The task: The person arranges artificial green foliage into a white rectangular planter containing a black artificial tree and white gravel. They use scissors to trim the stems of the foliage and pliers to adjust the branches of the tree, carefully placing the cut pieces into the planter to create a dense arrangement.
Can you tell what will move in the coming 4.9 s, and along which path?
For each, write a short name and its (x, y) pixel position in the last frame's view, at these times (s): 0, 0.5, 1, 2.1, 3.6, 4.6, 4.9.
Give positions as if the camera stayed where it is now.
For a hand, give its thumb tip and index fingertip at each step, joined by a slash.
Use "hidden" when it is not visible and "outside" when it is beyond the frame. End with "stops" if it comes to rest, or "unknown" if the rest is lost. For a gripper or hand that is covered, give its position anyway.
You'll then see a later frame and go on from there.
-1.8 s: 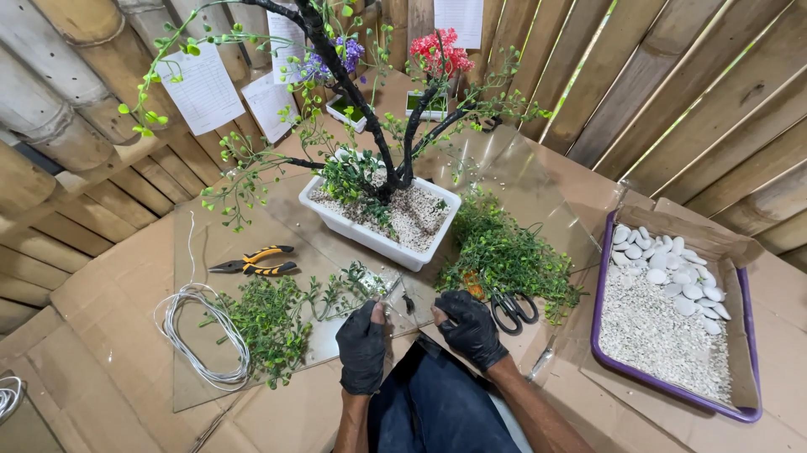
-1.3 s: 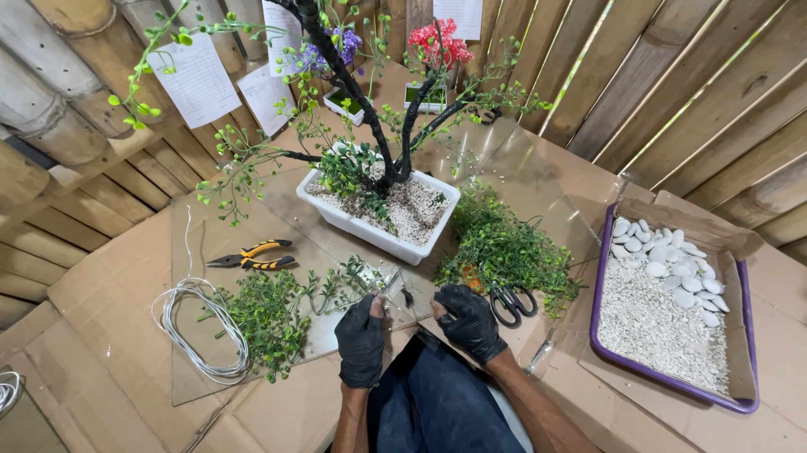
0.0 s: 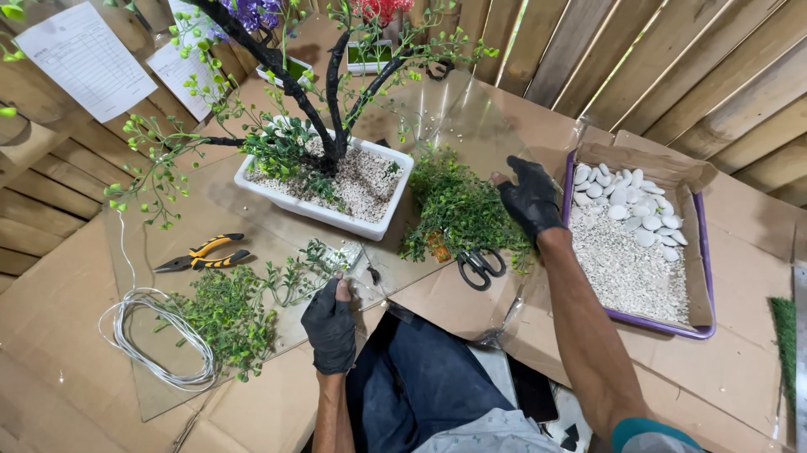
light green artificial foliage sprig: hidden (484, 169) (485, 163) (490, 163) (318, 228) (270, 162) (270, 161)
left hand: (342, 285)/(342, 276) (349, 286)/(347, 280) (431, 268)/(419, 247) (464, 199)/(443, 175) (340, 225)/(339, 223) (303, 159)/(291, 173) (308, 154)/(291, 165)
right hand: (489, 176)/(506, 160) (499, 160)/(503, 154) (503, 155)/(510, 150) (527, 152)/(527, 138) (339, 213)/(340, 202) (386, 202)/(386, 188) (382, 210)/(384, 198)

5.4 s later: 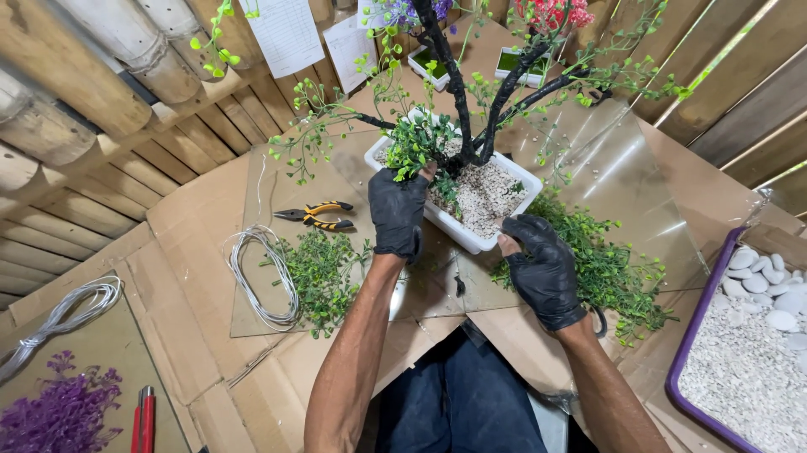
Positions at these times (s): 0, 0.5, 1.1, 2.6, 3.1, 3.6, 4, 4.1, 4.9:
left hand: (447, 161)/(426, 165) (443, 158)/(428, 165) (423, 155)/(423, 178) (439, 164)/(427, 174) (437, 169)/(429, 181) (430, 170)/(423, 187) (428, 164)/(422, 184) (427, 162)/(421, 180) (435, 160)/(425, 180)
right hand: (497, 234)/(503, 223) (497, 237)/(504, 226) (497, 233)/(501, 221) (459, 177)/(449, 160) (457, 184)/(449, 164) (456, 183)/(448, 162) (455, 183)/(448, 163) (456, 183)/(448, 164) (457, 182)/(449, 156)

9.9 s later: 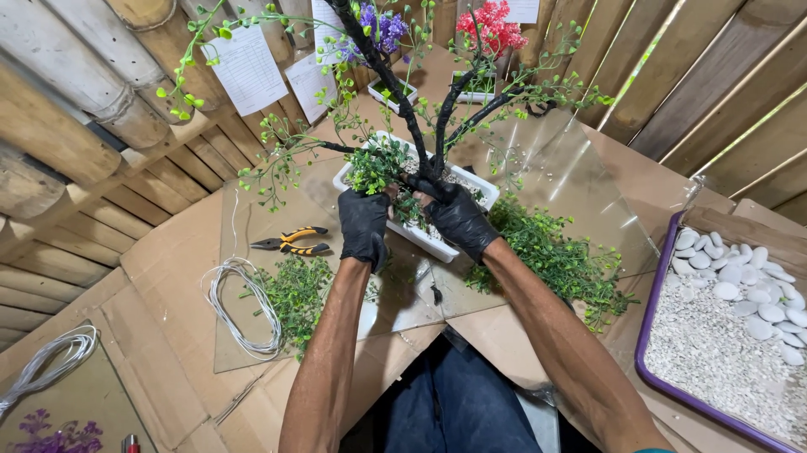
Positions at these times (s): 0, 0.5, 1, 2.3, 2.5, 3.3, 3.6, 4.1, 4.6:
left hand: (390, 189)/(387, 204) (394, 185)/(390, 201) (391, 187)/(389, 211) (499, 285)/(489, 257) (518, 258)/(510, 234) (499, 248)/(491, 246) (498, 253)/(489, 242) (532, 286)/(534, 256) (554, 280)/(544, 240)
right hand: (412, 195)/(407, 180) (407, 193)/(404, 178) (404, 195)/(404, 182) (524, 244)/(527, 231) (528, 249)/(528, 237) (572, 260)/(584, 247) (551, 291)/(571, 267) (587, 255)/(595, 247) (585, 278)/(588, 273)

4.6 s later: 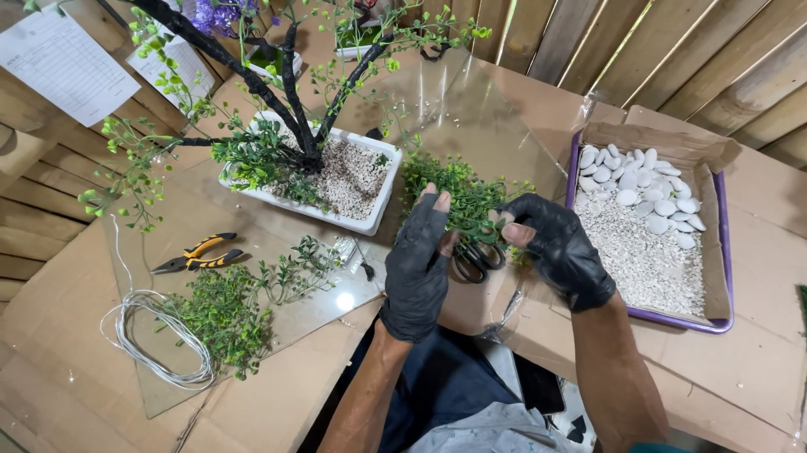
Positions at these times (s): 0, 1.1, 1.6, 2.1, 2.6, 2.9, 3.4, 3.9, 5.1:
dark green artificial foliage sprig: (478, 218) (444, 221) (398, 218) (333, 166) (304, 180) (301, 161) (294, 154) stops
left hand: (462, 231)/(441, 195) (418, 243)/(421, 230) (371, 235)/(376, 228) (293, 192)/(277, 171) (293, 192)/(281, 168) (288, 184)/(278, 166) (285, 178)/(283, 171) (291, 161)/(285, 159) (288, 171)/(283, 168)
right hand: (488, 224)/(491, 217) (438, 253)/(434, 231) (383, 233)/(389, 226) (330, 175)/(339, 171) (311, 181)/(316, 180) (308, 172)/(312, 169) (299, 162)/(305, 160) (304, 169)/(311, 161) (301, 167)/(304, 157)

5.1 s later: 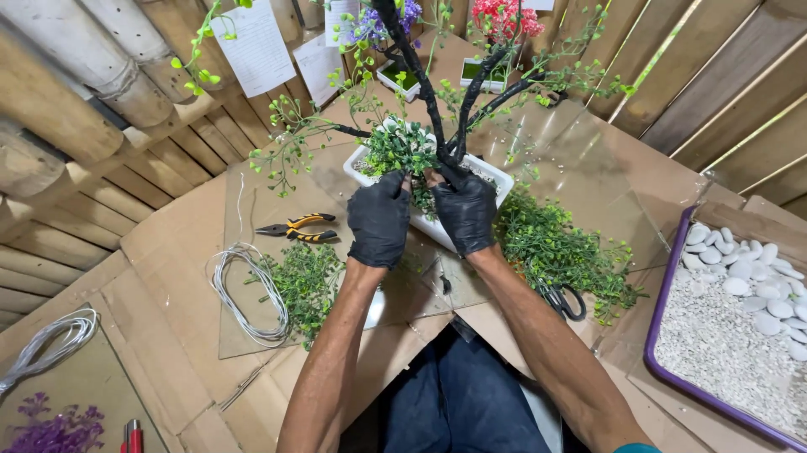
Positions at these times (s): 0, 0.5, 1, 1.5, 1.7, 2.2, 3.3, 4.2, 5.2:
left hand: (410, 174)/(404, 171) (415, 184)/(411, 184) (418, 176)/(416, 170) (415, 176)/(414, 166) (415, 177)/(414, 167) (415, 175)/(413, 167) (416, 170)/(410, 163) (412, 169)/(406, 163) (399, 287)/(394, 277)
right hand: (427, 173)/(432, 165) (431, 173)/(433, 166) (429, 172)/(432, 163) (431, 170)/(437, 166) (431, 173)/(434, 169) (425, 166)/(430, 163) (422, 170)/(426, 169) (420, 172)/(428, 166) (596, 196)/(599, 187)

